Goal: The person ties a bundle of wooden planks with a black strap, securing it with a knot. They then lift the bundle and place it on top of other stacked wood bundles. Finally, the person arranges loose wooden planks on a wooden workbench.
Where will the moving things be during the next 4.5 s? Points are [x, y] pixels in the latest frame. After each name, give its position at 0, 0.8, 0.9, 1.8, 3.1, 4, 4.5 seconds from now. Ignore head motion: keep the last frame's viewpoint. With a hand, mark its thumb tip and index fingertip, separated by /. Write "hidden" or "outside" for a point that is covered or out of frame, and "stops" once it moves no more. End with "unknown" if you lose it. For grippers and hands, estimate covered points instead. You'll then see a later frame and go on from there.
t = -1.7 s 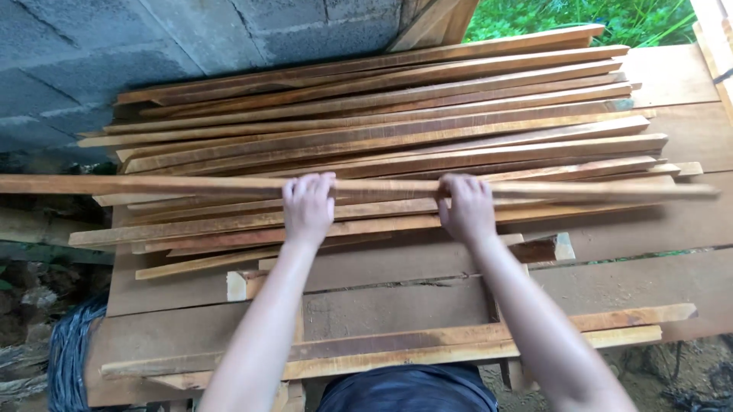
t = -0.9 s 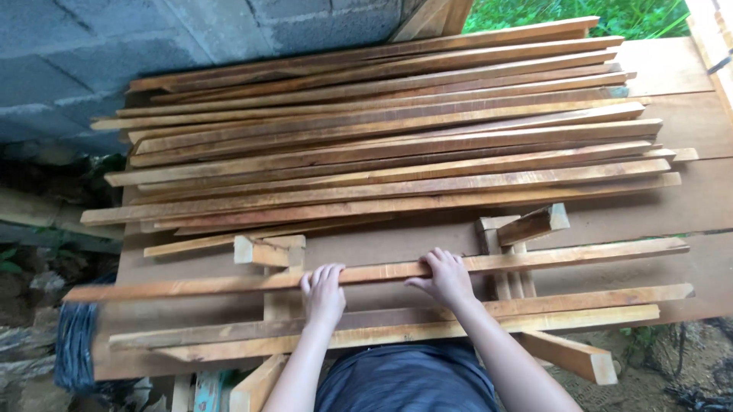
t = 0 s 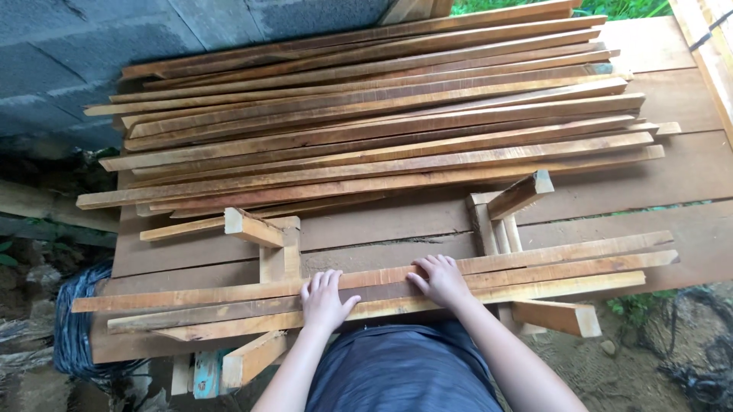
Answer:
right hand: [409, 275]/[416, 264] [407, 285]/[419, 267] [408, 284]/[421, 266] [399, 285]/[413, 266] [392, 287]/[411, 267] [394, 282]/[413, 267] [396, 281]/[400, 260]

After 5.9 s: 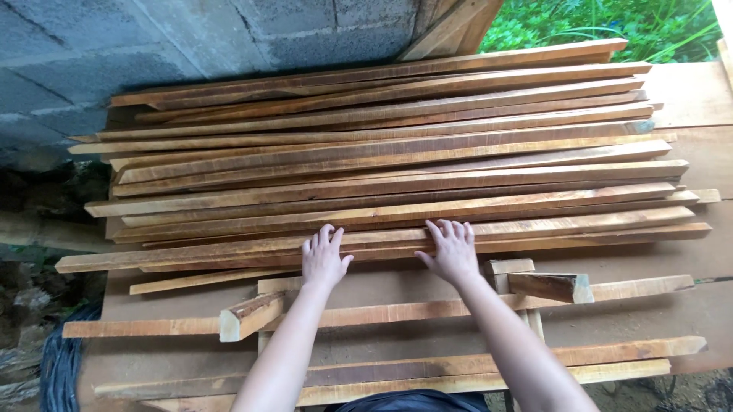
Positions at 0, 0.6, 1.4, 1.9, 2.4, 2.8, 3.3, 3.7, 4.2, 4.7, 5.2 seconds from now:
golden wooden plank with a dark knot: [393, 213] [392, 203] [401, 234] [394, 334] [399, 337] [397, 336] [394, 335] [393, 334] [394, 339] stops
left hand: [349, 256]/[337, 227] [356, 228]/[337, 204] [335, 265]/[326, 237] [350, 359]/[341, 336] [359, 372]/[338, 338] [361, 373]/[342, 337] [362, 374]/[352, 338] [361, 374]/[351, 340] [363, 376]/[355, 339] [361, 372]/[354, 340] [374, 342]/[364, 323]
right hand: [417, 254]/[432, 219] [421, 219]/[436, 187] [474, 252]/[487, 223] [438, 352]/[446, 330] [430, 355]/[438, 331] [410, 355]/[425, 331] [407, 351]/[425, 338] [410, 356]/[423, 334] [397, 367]/[423, 337] [393, 365]/[427, 346] [410, 326]/[418, 325]

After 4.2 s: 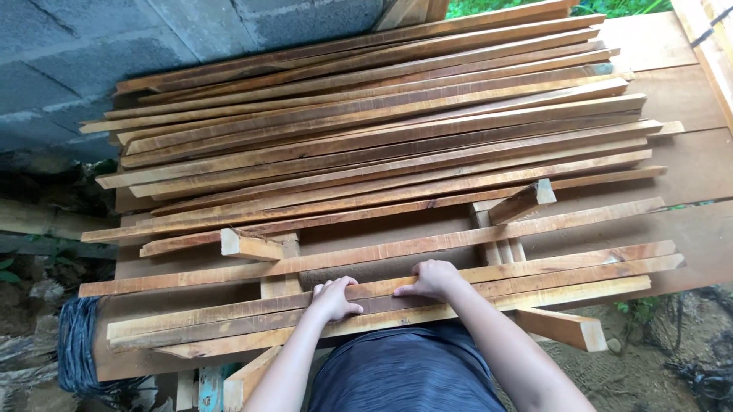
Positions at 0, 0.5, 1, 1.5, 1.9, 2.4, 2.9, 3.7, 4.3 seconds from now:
brown wooden plank with a teal tip: [370, 101] [370, 101] [370, 101] [370, 101] [370, 101] [370, 101] [366, 92] [374, 110] [376, 120]
left hand: [363, 312]/[354, 284] [361, 310]/[353, 284] [370, 279]/[360, 266] [324, 222]/[325, 186] [351, 214]/[331, 186] [337, 137]/[314, 110] [338, 125]/[314, 109] [328, 112]/[324, 108] [327, 132]/[322, 125]
right hand: [393, 297]/[417, 275] [389, 297]/[421, 283] [402, 261]/[410, 262] [423, 204]/[421, 167] [404, 202]/[413, 164] [404, 116]/[427, 83] [397, 105]/[421, 86] [402, 95]/[424, 93] [405, 120]/[416, 110]

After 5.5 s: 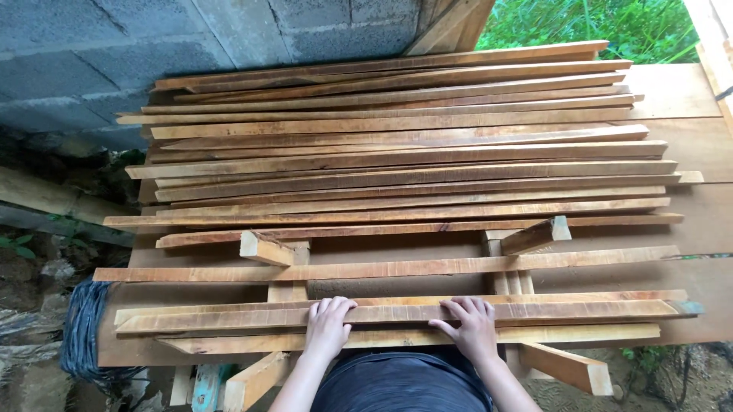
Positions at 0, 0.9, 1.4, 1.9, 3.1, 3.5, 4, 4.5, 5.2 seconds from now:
long reddish-tan wooden plank: [387, 269] [396, 285] [386, 339] [385, 330] stops
brown wooden plank with a teal tip: [403, 314] [402, 317] [402, 317] [405, 311] [403, 306] [411, 302] [408, 299] [412, 282] [410, 264]
left hand: [349, 324]/[353, 304] [349, 299]/[342, 277] [352, 348]/[341, 335] [350, 324]/[345, 304] [356, 312]/[354, 314] [370, 324]/[358, 309] [367, 333]/[340, 268] [358, 303]/[351, 283] [363, 277]/[351, 253]
right hand: [433, 323]/[446, 303] [440, 300]/[450, 274] [438, 347]/[447, 331] [435, 322]/[437, 301] [427, 310]/[442, 297] [430, 301]/[449, 301] [434, 302]/[449, 288] [439, 290]/[454, 269] [420, 277]/[432, 249]

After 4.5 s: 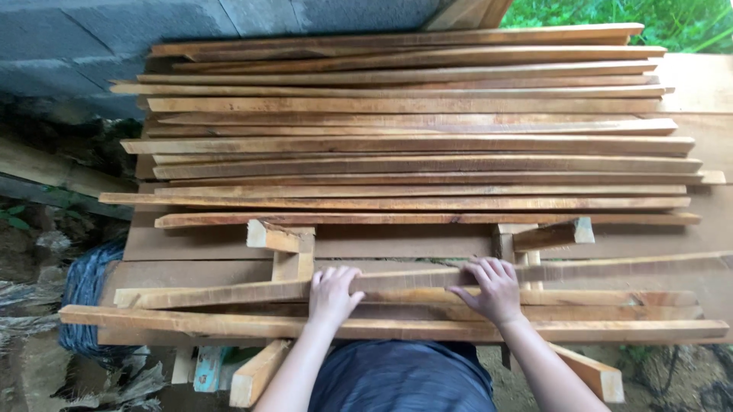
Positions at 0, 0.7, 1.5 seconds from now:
brown wooden plank with a teal tip: [421, 278] [420, 258] [419, 280]
left hand: [364, 296]/[358, 275] [370, 269]/[359, 244] [375, 292]/[359, 266]
right hand: [449, 288]/[466, 267] [429, 273]/[443, 244] [425, 289]/[439, 269]

